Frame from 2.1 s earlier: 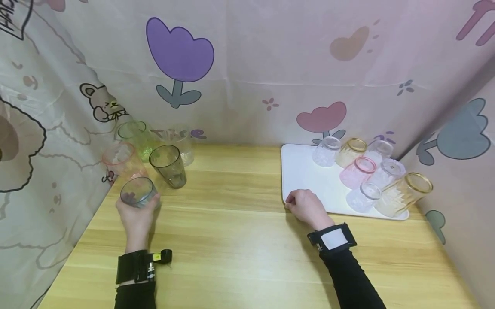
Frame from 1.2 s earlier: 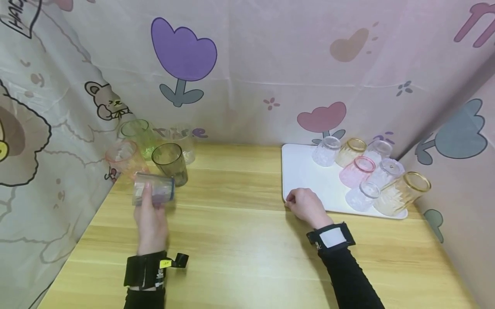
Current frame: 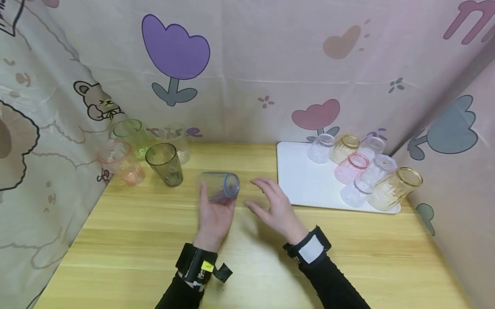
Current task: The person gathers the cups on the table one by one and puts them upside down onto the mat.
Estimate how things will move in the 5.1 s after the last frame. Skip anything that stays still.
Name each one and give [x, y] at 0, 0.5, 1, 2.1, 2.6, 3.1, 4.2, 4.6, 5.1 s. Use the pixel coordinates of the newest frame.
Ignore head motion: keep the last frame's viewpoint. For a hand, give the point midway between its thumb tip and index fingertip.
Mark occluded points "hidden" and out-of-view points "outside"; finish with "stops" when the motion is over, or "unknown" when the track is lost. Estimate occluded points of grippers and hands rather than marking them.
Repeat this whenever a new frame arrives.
short blue translucent cup: [220, 186] [239, 190] [246, 190] [303, 154] [317, 154] [318, 163] [319, 167] stops
left hand: [213, 185] [236, 189] [239, 185] [284, 186] [293, 205] [294, 206] [292, 206] [286, 195] [258, 180]
right hand: [253, 193] [247, 194] [253, 193] [313, 151] [326, 146] [328, 153] [330, 151] [319, 150] [290, 179]

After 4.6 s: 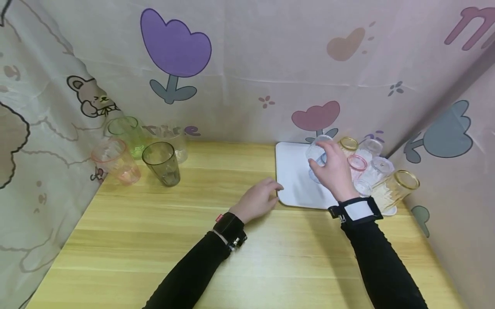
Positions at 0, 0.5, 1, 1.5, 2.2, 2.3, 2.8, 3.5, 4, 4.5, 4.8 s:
tall smoky gray cup: [162, 164] [162, 164] [162, 164] [162, 164] [161, 161] [161, 161] [161, 163] [183, 167] [209, 176] [233, 185] [241, 190]
left hand: [285, 197] [258, 181] [206, 170] [156, 166] [160, 162] [160, 162] [161, 162] [171, 164] [194, 174] [223, 181] [232, 182]
right hand: [320, 152] [290, 180] [284, 203] [286, 203] [286, 203] [286, 203] [286, 203] [274, 191] [256, 187] [251, 191] [252, 195]

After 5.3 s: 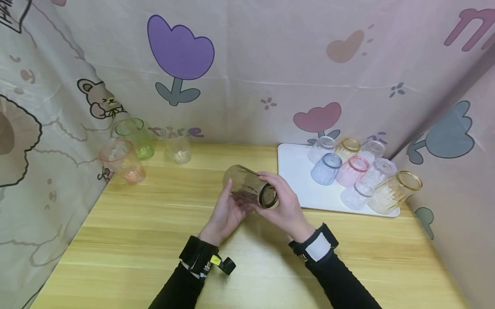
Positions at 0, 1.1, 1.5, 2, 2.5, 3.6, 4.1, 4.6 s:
tall smoky gray cup: [251, 186] [317, 176] [331, 184] [334, 188] stops
left hand: [242, 183] [284, 202] [292, 206] [292, 206] [291, 206] [286, 195] [257, 177] [209, 169]
right hand: [261, 193] [328, 167] [342, 172] [347, 176] [348, 173] [340, 167] [294, 184] [284, 198]

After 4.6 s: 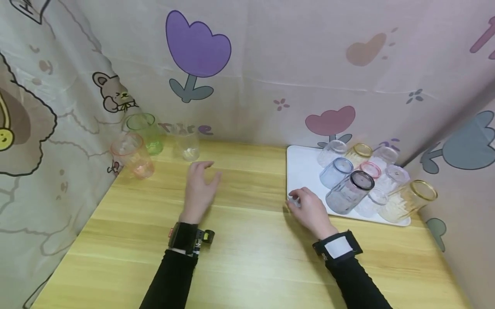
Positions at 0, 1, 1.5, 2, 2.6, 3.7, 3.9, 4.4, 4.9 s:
tall pink translucent cup: [132, 155] [131, 153] [132, 152] [138, 155] [162, 163] [215, 172] [227, 175] [250, 186] [260, 192]
left hand: [219, 169] [127, 156] [128, 150] [134, 153] [149, 159] [202, 169] [215, 172] [239, 178] [252, 182]
right hand: [293, 201] [295, 206] [294, 206] [295, 206] [295, 206] [277, 195] [269, 194] [264, 194] [265, 197]

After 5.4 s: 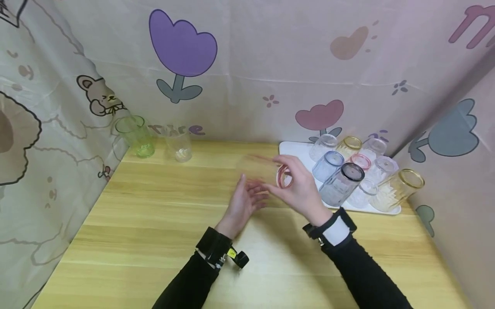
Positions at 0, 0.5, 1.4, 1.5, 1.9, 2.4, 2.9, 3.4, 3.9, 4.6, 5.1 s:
tall pink translucent cup: [265, 172] [288, 143] [299, 141] [299, 142] [298, 142] [299, 143] [304, 141] stops
left hand: [258, 179] [288, 197] [293, 202] [293, 202] [293, 202] [293, 204] [283, 184] [240, 152] [193, 141] [175, 139] [178, 138]
right hand: [273, 173] [297, 137] [308, 136] [309, 136] [308, 135] [305, 131] [300, 127] [292, 156] [289, 192] [289, 202] [290, 202]

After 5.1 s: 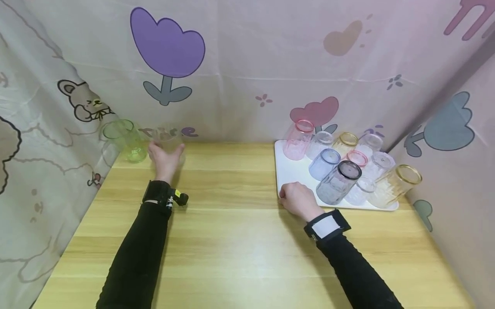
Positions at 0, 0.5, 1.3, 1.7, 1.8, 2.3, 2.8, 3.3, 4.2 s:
tall clear cup: [168, 142] [171, 144] [187, 153] [196, 160] [200, 161] [225, 167] [241, 175] [245, 176] [273, 152]
left hand: [169, 141] [171, 142] [186, 149] [194, 159] [196, 161] [217, 164] [236, 169] [242, 171] [282, 191]
right hand: [285, 202] [286, 202] [285, 201] [276, 187] [271, 183] [255, 176] [252, 179] [254, 180] [280, 146]

